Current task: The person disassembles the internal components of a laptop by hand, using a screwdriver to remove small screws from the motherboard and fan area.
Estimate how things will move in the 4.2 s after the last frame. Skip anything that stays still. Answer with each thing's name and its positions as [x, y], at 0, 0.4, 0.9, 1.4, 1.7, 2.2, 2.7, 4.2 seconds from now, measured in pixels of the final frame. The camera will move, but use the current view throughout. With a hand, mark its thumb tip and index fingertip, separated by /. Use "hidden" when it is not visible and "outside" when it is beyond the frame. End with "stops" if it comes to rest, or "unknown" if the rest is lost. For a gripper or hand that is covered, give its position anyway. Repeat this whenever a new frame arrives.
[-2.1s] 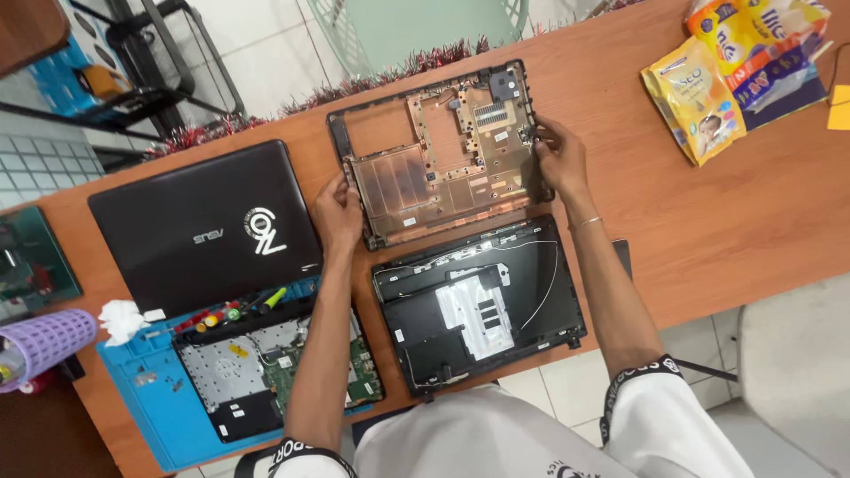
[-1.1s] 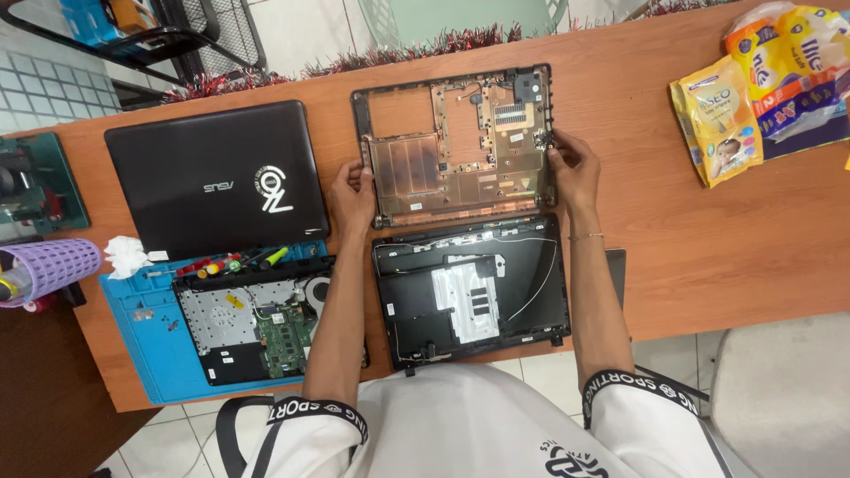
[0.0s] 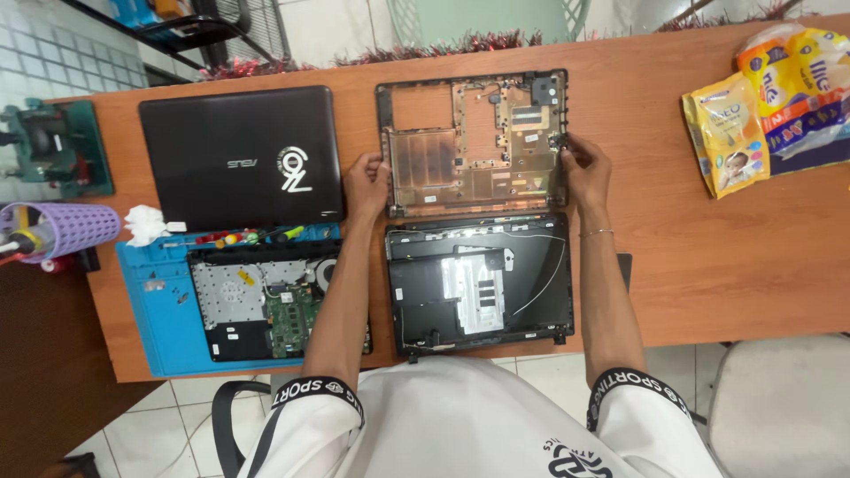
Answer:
copper-lined laptop bottom cover: [474, 143] [439, 180] [269, 338] stops
open laptop chassis with motherboard and fan: [276, 303] [276, 303] [276, 303] [276, 303] [303, 317] [270, 341] [252, 349] [266, 326]
left hand: [384, 163]/[384, 155] [383, 174]/[381, 168] [363, 209]/[358, 218] [291, 266]/[289, 259] [272, 280]/[258, 268] [239, 314]/[228, 308] [214, 332]/[207, 330] [208, 330]/[201, 327]
right hand: [564, 152]/[568, 134] [549, 170]/[552, 145] [513, 203]/[514, 202] [384, 304]/[391, 285] [381, 307]/[407, 287] [365, 321]/[387, 296] [347, 320]/[359, 296] [363, 317]/[368, 290]

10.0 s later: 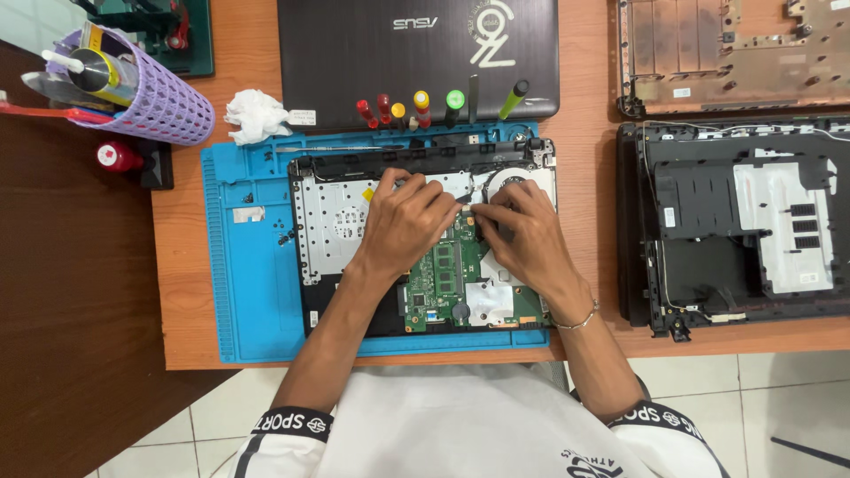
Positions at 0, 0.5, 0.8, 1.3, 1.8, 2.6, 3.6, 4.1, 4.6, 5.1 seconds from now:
lime-green screwdriver with black cap: [511, 100] [511, 100] [511, 100] [511, 100] [511, 100] [511, 100] [511, 100] [513, 108] [514, 116] [538, 141]
left hand: [457, 209]/[446, 207] [453, 204]/[444, 201] [456, 197]/[456, 188] [475, 188]/[471, 183] [489, 170]/[482, 164] [510, 155]/[504, 150] [505, 164]/[493, 156] [558, 107]/[551, 82] [548, 76]/[560, 62] [581, 99]/[595, 91]
right hand: [479, 220]/[474, 206] [483, 220]/[479, 202] [517, 202]/[515, 184] [558, 185]/[568, 160] [559, 185]/[572, 155] [565, 179]/[576, 155] [558, 179]/[570, 160] [556, 167]/[575, 130] [551, 169]/[578, 131] [551, 174]/[577, 132]

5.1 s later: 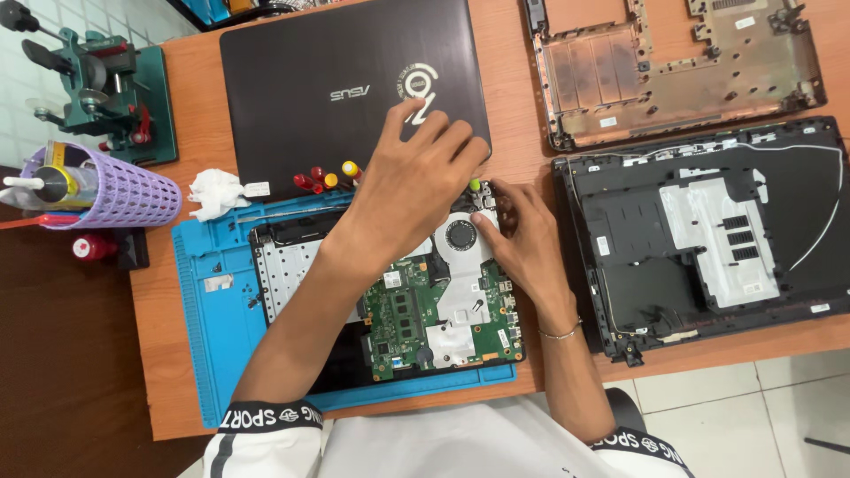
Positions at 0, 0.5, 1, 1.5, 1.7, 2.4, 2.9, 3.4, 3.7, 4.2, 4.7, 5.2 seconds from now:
left hand: [462, 162]/[471, 155] [469, 185]/[488, 167] [486, 177]/[485, 170] [484, 185]/[479, 188] [487, 179]/[492, 168] [490, 190]/[487, 186] [479, 190]/[477, 187] [486, 187]/[497, 167] [480, 185]/[481, 179] [492, 182]/[493, 169] [486, 184]/[490, 178] [498, 190]/[491, 188]
right hand: [474, 220]/[493, 179] [475, 220]/[492, 185] [477, 222]/[492, 197] [478, 220]/[495, 203] [478, 220]/[495, 200] [477, 219]/[497, 207] [478, 223]/[494, 203] [478, 221]/[493, 203] [476, 223]/[493, 203] [482, 210]/[496, 194] stops

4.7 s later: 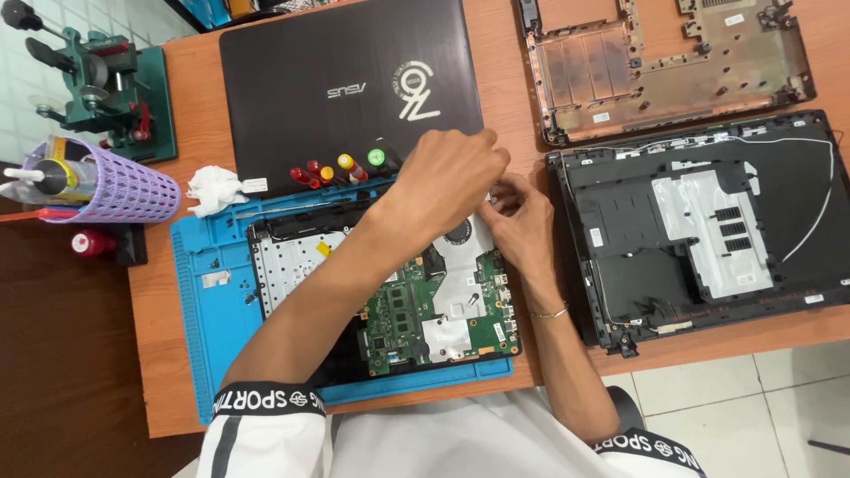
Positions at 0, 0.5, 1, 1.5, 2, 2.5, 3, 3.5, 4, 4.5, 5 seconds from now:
left hand: [478, 175]/[482, 169] [490, 181]/[484, 179] [482, 178]/[483, 171] [481, 172]/[484, 159] [476, 169]/[472, 168] [489, 171]/[485, 171] [500, 186]/[508, 173] [503, 175]/[506, 168] [490, 170]/[492, 163] [482, 167]/[483, 162] [483, 169]/[487, 156]

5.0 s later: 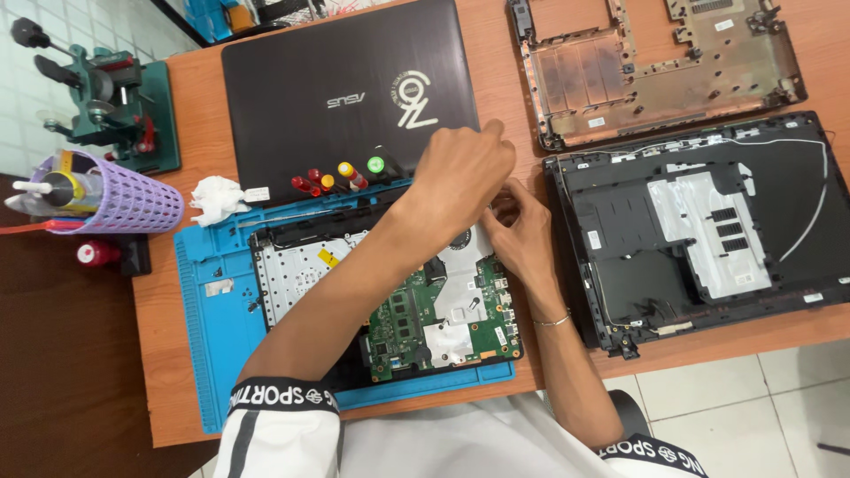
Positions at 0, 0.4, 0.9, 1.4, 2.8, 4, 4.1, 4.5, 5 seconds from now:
left hand: [480, 176]/[484, 163] [488, 186]/[489, 177] [484, 193]/[482, 178] [476, 175]/[481, 161] [483, 184]/[485, 175] [473, 187]/[479, 165] [473, 186]/[479, 166] [476, 184]/[475, 180] [475, 194]/[479, 174]

